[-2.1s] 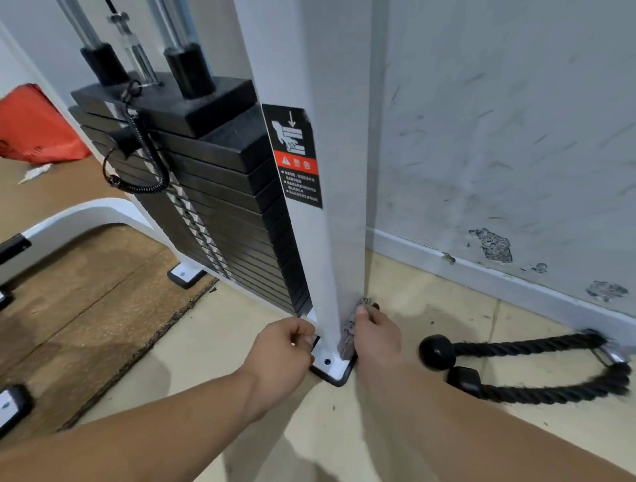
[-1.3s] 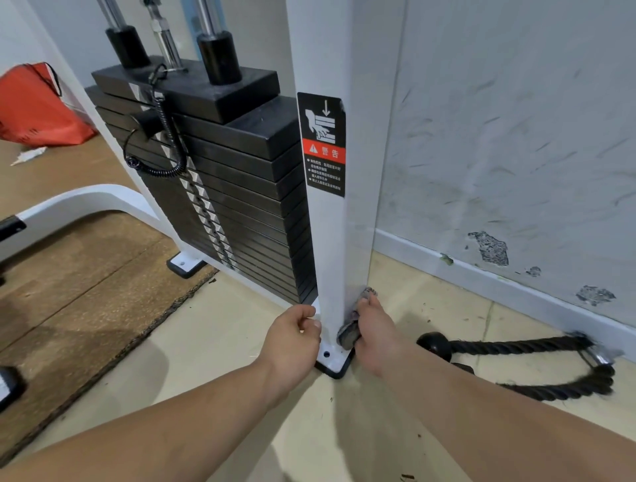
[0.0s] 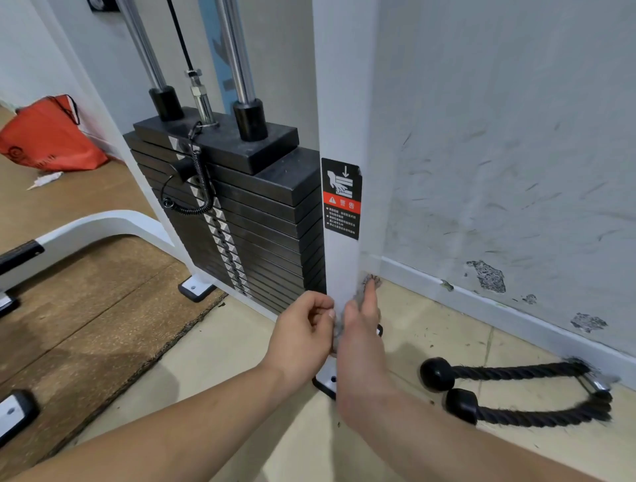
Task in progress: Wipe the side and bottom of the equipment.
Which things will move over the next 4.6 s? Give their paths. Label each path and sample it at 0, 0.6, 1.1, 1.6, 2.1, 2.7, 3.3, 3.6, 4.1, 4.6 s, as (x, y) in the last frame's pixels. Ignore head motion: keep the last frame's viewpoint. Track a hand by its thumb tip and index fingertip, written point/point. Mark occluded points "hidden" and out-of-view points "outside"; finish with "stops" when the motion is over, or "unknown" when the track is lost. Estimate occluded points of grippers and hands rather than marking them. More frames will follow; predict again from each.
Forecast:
grey cleaning cloth: (358, 300) (374, 235) (381, 196) (389, 180) (382, 204) (404, 49) outside outside hidden hidden
left hand: (329, 309)/(335, 308) (329, 272)/(336, 264) (327, 237)/(324, 227) (331, 258)/(337, 197) (334, 224)/(330, 199) (324, 174)/(333, 155) (325, 9)/outside outside unknown
right hand: (350, 300)/(370, 270) (363, 250)/(381, 212) (377, 209)/(392, 164) (368, 214)/(387, 162) (358, 236)/(385, 185) (384, 95)/(403, 23) outside outside unknown

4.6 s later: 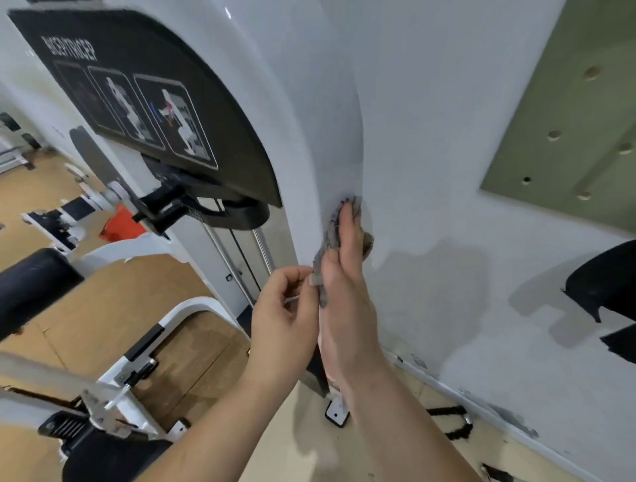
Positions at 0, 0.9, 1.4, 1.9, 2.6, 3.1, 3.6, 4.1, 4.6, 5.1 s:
grey cleaning cloth: (338, 241) (355, 71) outside outside (325, 33) (327, 58) (353, 181) (357, 208) (357, 248) (359, 263)
left hand: (314, 278)/(316, 276) (289, 178)/(290, 165) (253, 98)/(247, 74) (217, 62)/(220, 45) (270, 159)/(264, 135) (317, 227)/(324, 216) (365, 274)/(359, 239) (366, 293)/(354, 254) (366, 298)/(355, 275) (362, 317)/(353, 294)
right hand: (329, 250)/(347, 204) (313, 114)/(298, 32) (291, 24)/outside outside (292, 84)/(265, 23) (336, 103)/(322, 42) (359, 203)/(350, 175) (364, 218)/(360, 188) (363, 255)/(356, 228) (361, 265)/(354, 244)

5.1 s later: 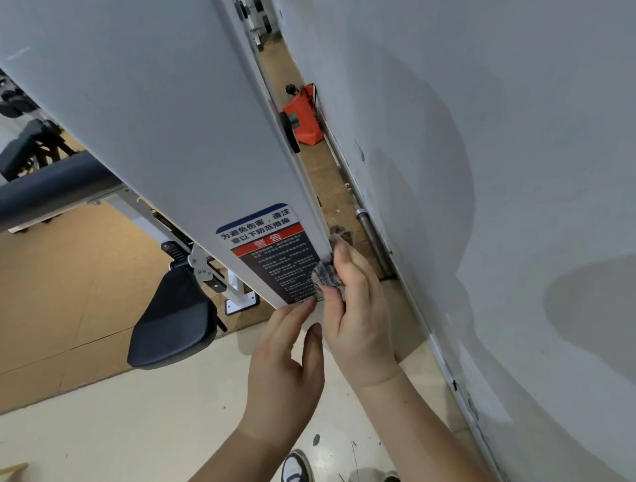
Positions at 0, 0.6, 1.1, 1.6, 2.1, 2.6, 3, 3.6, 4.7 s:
grey cleaning cloth: (329, 270) (347, 299) (348, 296) (354, 317) (357, 320) (359, 328) (368, 347) (376, 359) (386, 372)
left hand: (313, 331)/(315, 300) (315, 329)/(322, 306) (319, 335)/(329, 312) (323, 345)/(331, 320) (330, 361)/(337, 333) (339, 358)/(352, 341) (354, 372)/(361, 355) (368, 378)/(377, 369) (368, 388)/(375, 382)
right hand: (330, 274)/(341, 241) (344, 305)/(349, 281) (344, 302)/(352, 272) (349, 319)/(357, 289) (354, 325)/(359, 299) (358, 333)/(366, 309) (369, 349)/(374, 332) (375, 361)/(381, 348) (384, 376)/(385, 374)

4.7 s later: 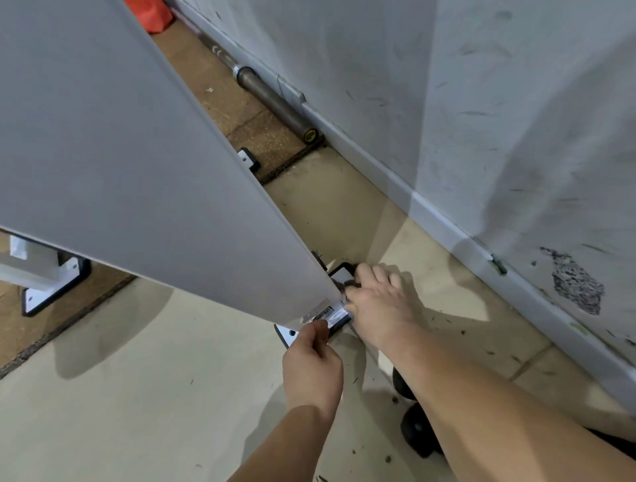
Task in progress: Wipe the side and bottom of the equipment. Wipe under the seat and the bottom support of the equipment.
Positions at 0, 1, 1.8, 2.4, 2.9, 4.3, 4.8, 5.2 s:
grey cleaning cloth: (350, 296) (364, 330) hidden hidden hidden hidden hidden hidden
left hand: (314, 344)/(329, 325) (322, 357)/(340, 347) unknown
right hand: (347, 307)/(348, 302) (375, 332)/(372, 329) unknown

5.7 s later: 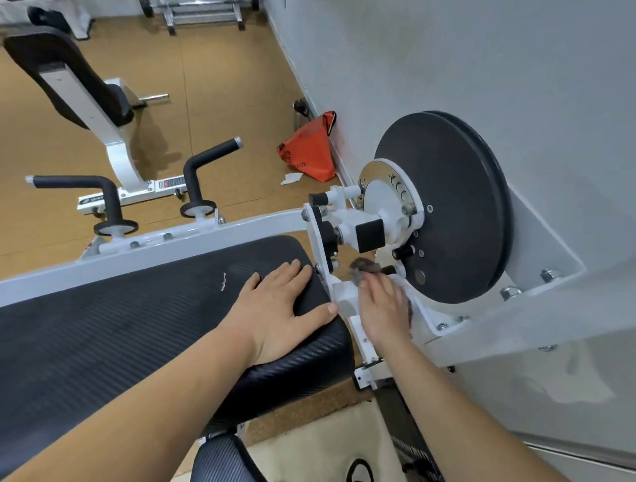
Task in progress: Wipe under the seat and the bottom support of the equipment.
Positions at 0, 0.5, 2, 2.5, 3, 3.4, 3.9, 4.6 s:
grey cleaning cloth: (370, 271) (348, 275) (407, 295) (412, 309) (407, 339) (392, 287) (398, 281) (375, 328)
right hand: (364, 281)/(358, 277) (346, 303)/(335, 288) (410, 326)/(413, 301) (420, 358)/(410, 327) (415, 392)/(411, 353) (372, 301)/(372, 283) (401, 307)/(399, 283) (390, 310)/(392, 289)

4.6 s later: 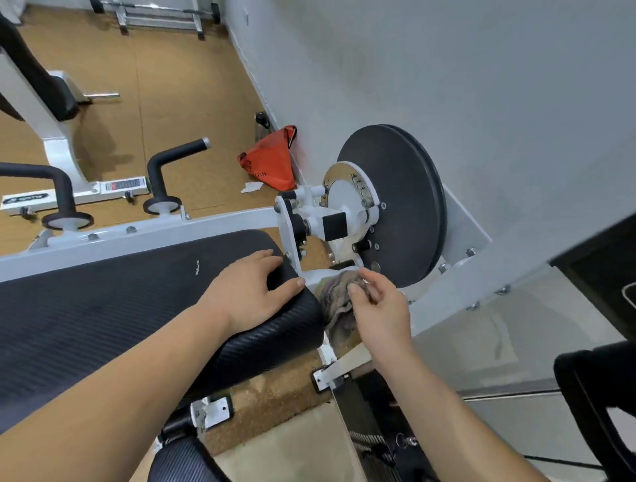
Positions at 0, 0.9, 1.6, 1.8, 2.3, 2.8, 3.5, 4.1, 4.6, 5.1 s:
grey cleaning cloth: (341, 301) (340, 201) (333, 194) (326, 206) (340, 202) (325, 170) (335, 168) (350, 180) (341, 186) (313, 182)
left hand: (302, 278)/(283, 257) (335, 203)/(340, 200) (340, 201)/(346, 204) (333, 196)/(342, 200) (341, 204)/(348, 204) (320, 163)/(331, 166) (346, 175)/(349, 176) (358, 189)/(360, 189) (323, 175)/(329, 171) (313, 175)/(322, 179)
right hand: (354, 284)/(354, 267) (354, 165)/(382, 147) (370, 171)/(412, 139) (370, 172)/(411, 140) (371, 173)/(412, 138) (371, 172)/(412, 139) (375, 171)/(411, 139) (379, 169)/(411, 138) (374, 161)/(408, 133) (346, 154)/(379, 130)

